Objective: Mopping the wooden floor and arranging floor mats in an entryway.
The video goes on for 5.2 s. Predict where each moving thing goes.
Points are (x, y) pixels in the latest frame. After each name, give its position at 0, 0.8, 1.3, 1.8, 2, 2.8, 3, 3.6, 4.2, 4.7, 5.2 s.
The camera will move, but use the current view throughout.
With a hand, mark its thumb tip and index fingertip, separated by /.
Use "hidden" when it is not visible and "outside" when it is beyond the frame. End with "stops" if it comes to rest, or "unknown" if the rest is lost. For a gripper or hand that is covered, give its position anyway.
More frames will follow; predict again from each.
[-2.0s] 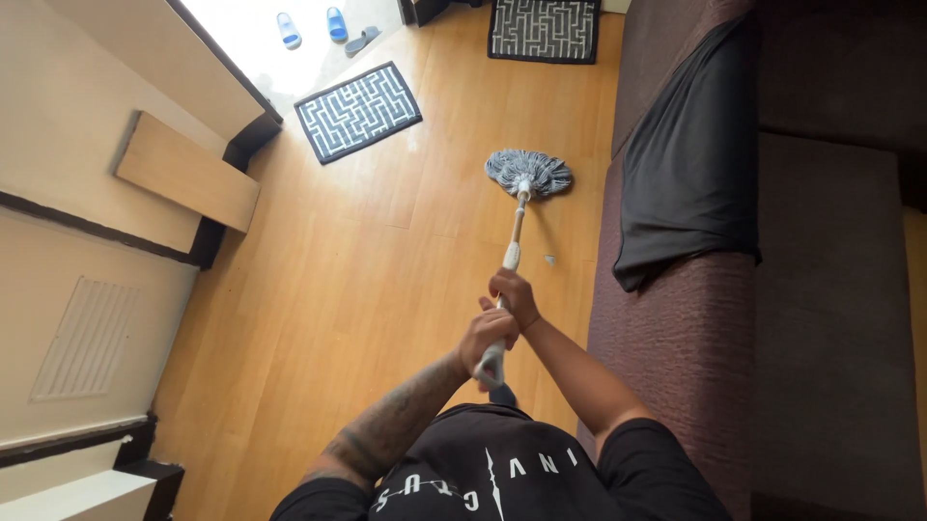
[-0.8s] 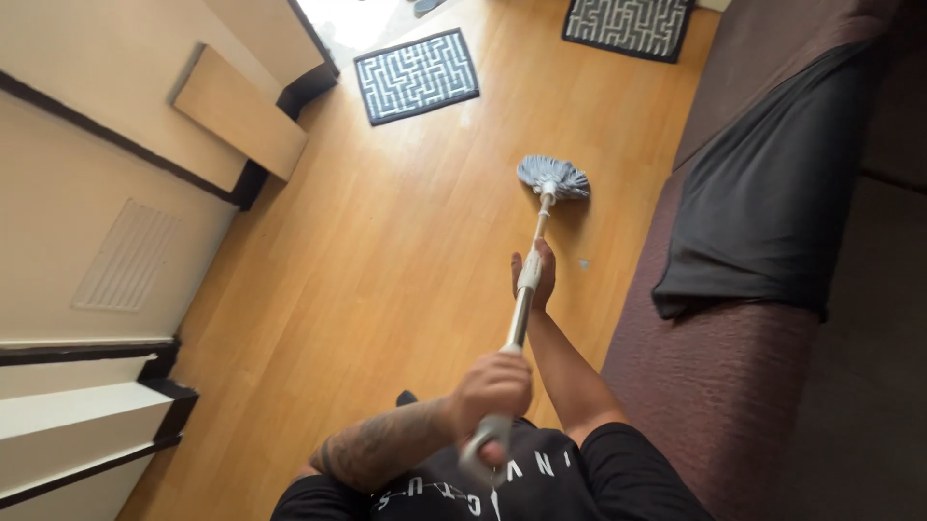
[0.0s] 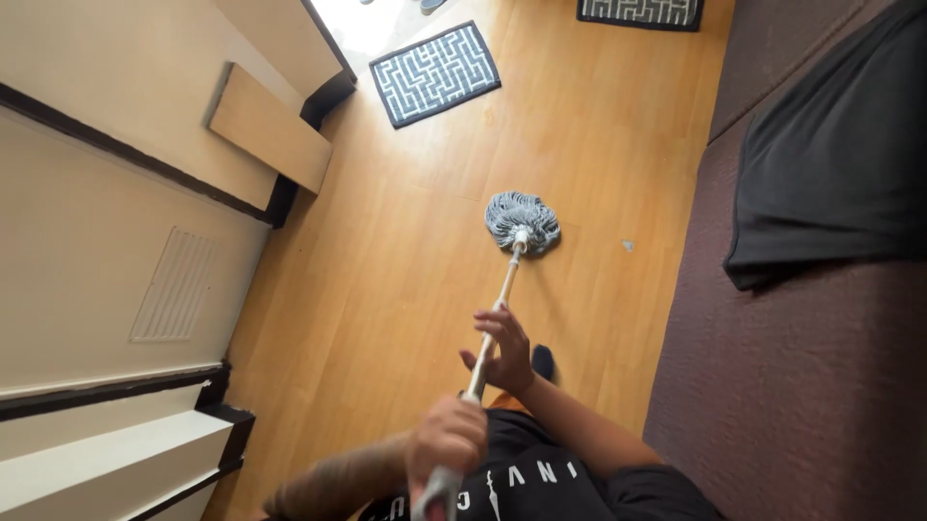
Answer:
gray string mop with metal handle: (505, 288) (543, 144) (539, 181) (478, 153) (458, 176) (405, 136) (416, 95) (415, 56) (348, 137) (328, 117) (299, 128)
left hand: (449, 495)/(466, 457) (514, 281)/(521, 269) (556, 322)/(532, 322) (438, 294)/(451, 278) (405, 322)/(424, 305) (347, 272)/(368, 261) (364, 193)/(385, 199) (387, 165)/(396, 173) (274, 272)/(292, 266) (253, 235)/(283, 229) (210, 247)/(245, 249)
right hand: (461, 346)/(481, 330) (499, 218)/(518, 205) (500, 253)/(518, 254) (455, 216)/(464, 204) (437, 234)/(449, 227) (392, 206)/(407, 198) (409, 169)/(416, 158) (413, 138)/(424, 136) (347, 214)/(360, 208) (335, 182)/(341, 178) (308, 211)/(324, 205)

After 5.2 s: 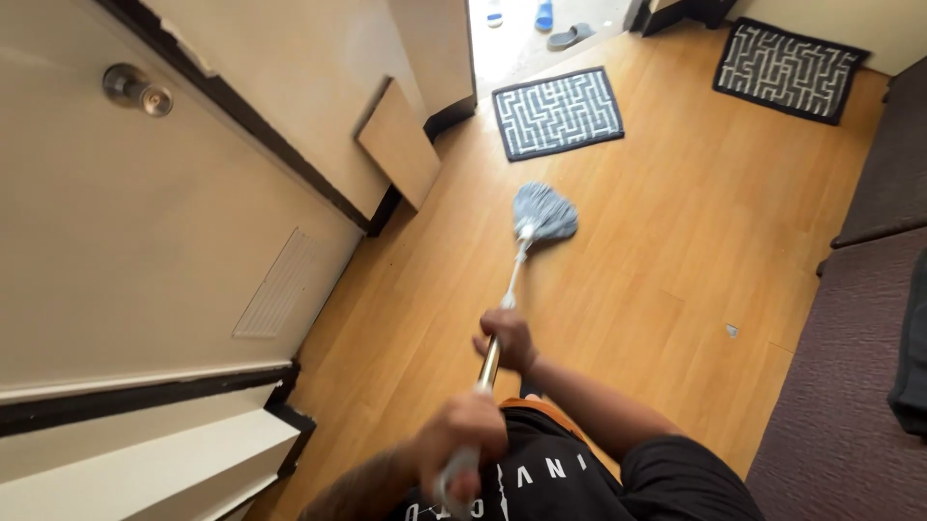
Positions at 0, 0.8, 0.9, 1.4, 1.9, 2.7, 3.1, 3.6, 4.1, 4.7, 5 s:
gray string mop with metal handle: (513, 284) (465, 346) (450, 379) (427, 261) (407, 165) (408, 143) (401, 189) (370, 378) (388, 285) (365, 330) (380, 295)
left hand: (478, 488)/(479, 456) outside outside (401, 454)/(409, 424) (357, 283)/(381, 278) (390, 257)/(399, 257) (367, 318)/(384, 312) outside (335, 465)/(357, 429) outside (335, 488)/(350, 454)
right hand: (474, 340)/(492, 337) (436, 393)/(454, 385) (427, 429)/(444, 422) (419, 322)/(429, 313) (402, 239)/(409, 226) (408, 213)/(417, 203) (400, 251)/(408, 241) (369, 426)/(385, 422) (386, 329)/(397, 323) (371, 377)/(380, 377) (386, 339)/(395, 334)

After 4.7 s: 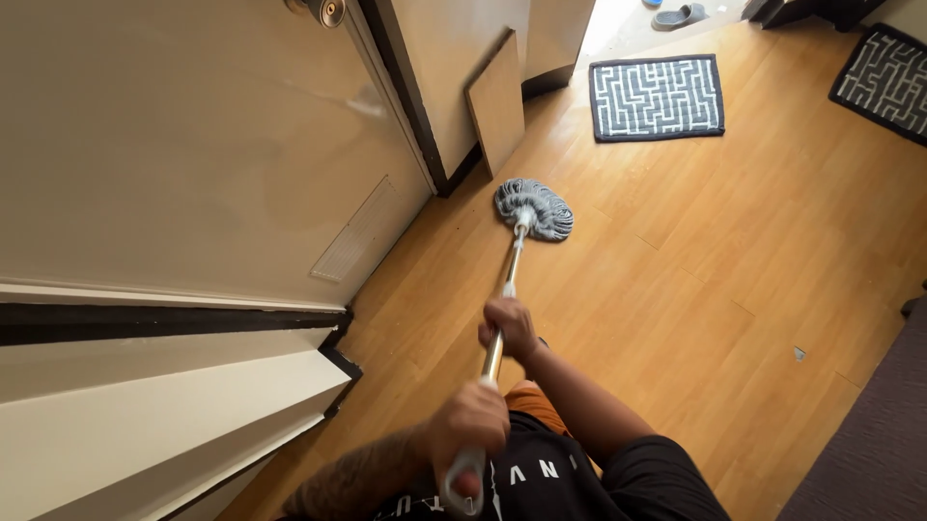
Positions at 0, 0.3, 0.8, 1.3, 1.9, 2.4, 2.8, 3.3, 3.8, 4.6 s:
gray string mop with metal handle: (511, 275) (525, 244) (530, 383) (557, 254) (530, 282) (526, 273) (426, 432) (375, 438) (359, 422) (352, 446)
left hand: (471, 492)/(478, 451) (499, 414)/(495, 388) outside (536, 444)/(527, 409) (496, 475)/(490, 446) (451, 438)/(464, 402) outside outside outside outside
right hand: (485, 323)/(496, 325) (500, 291)/(511, 288) (500, 427)/(516, 429) (521, 293)/(533, 291) (487, 332)/(505, 334) (484, 298)/(496, 299) (398, 462)/(412, 463) (360, 456)/(376, 457) (354, 439)/(364, 436) (344, 468)/(355, 467)

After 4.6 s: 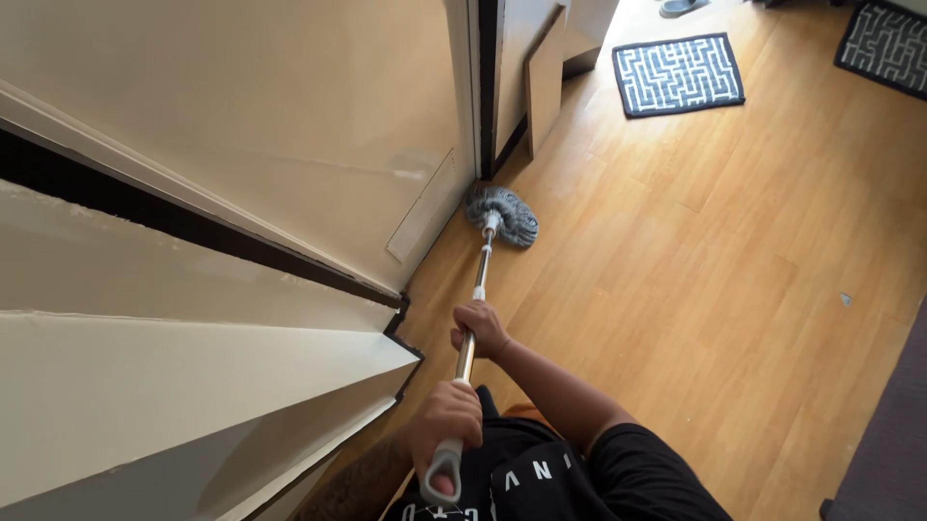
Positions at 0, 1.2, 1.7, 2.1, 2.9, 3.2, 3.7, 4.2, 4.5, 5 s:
gray string mop with metal handle: (481, 279) (440, 292) (346, 355) (407, 340) (483, 461) (510, 468) (505, 370) (532, 455) (505, 380) (556, 507)
left hand: (448, 497)/(466, 444) (364, 482)/(395, 448) outside outside outside/(511, 518) outside (519, 413)/(529, 402) outside/(547, 515) (500, 426)/(513, 411) outside
right hand: (454, 329)/(466, 326) (421, 329)/(431, 320) (331, 401)/(349, 396) (403, 374)/(406, 374) outside outside outside outside outside outside

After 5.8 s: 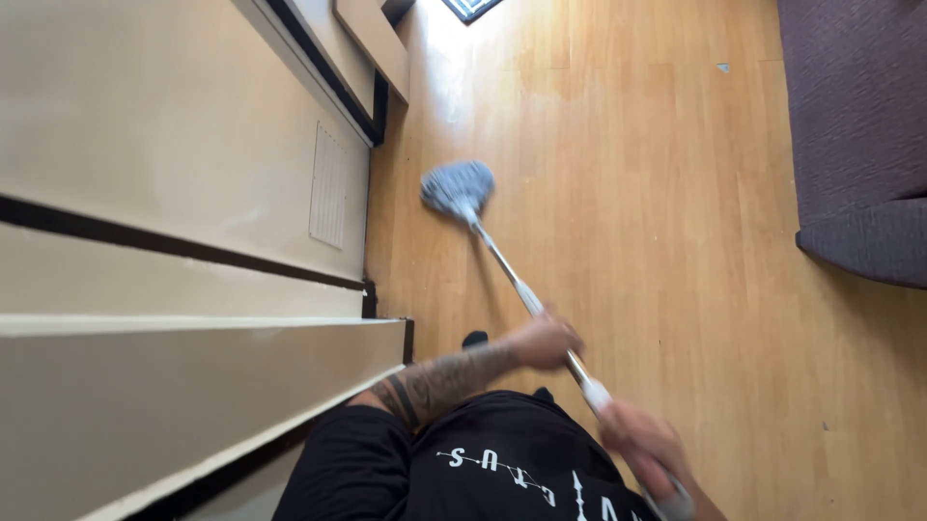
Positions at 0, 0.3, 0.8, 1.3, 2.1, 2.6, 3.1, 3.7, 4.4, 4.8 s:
gray string mop with metal handle: (519, 285) (499, 272) (452, 188) (467, 278) (517, 252) (583, 324) (573, 319) (511, 156) (490, 157) (535, 201)
left hand: (566, 359)/(566, 358) (544, 354)/(553, 352) (470, 257)/(482, 250) (507, 371)/(502, 368) (535, 338)/(552, 320) (616, 397)/(615, 381) (572, 356)/(574, 343) (522, 229)/(523, 205) (495, 205)/(495, 199) (527, 270)/(514, 256)
right hand: (621, 433)/(614, 435) (596, 447)/(578, 442) (437, 313)/(442, 309) (483, 479)/(510, 477) (555, 436)/(557, 429) unknown

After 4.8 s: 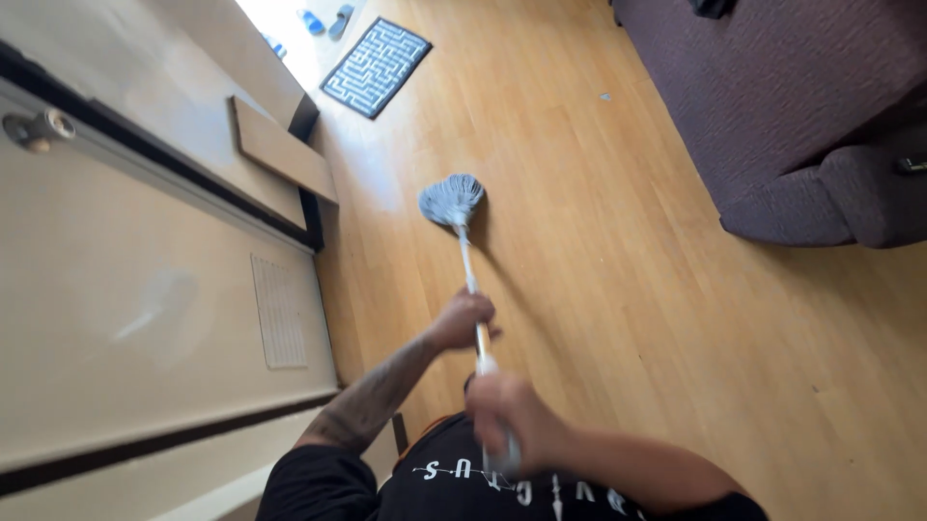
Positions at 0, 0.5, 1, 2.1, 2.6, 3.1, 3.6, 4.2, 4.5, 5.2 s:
gray string mop with metal handle: (471, 278) (486, 274) (483, 281) (434, 270) (408, 195) (468, 239) (472, 226) (544, 229) (563, 264) (453, 165)
left hand: (497, 334)/(480, 326) (510, 309)/(501, 313) (517, 340)/(509, 326) (476, 334)/(471, 325) (430, 247)/(426, 211) (518, 314)/(515, 297) (501, 259)/(504, 251) (554, 314)/(527, 268) (623, 328)/(598, 285) (496, 245)/(472, 209)
right hand: (483, 439)/(482, 419) (487, 400)/(502, 396) (527, 442)/(530, 430) (447, 445)/(457, 429) (399, 295)/(402, 280) (523, 372)/(532, 361) (505, 312)/(501, 304) (634, 319)/(619, 312) (708, 372)/(694, 373) (505, 243)/(493, 241)

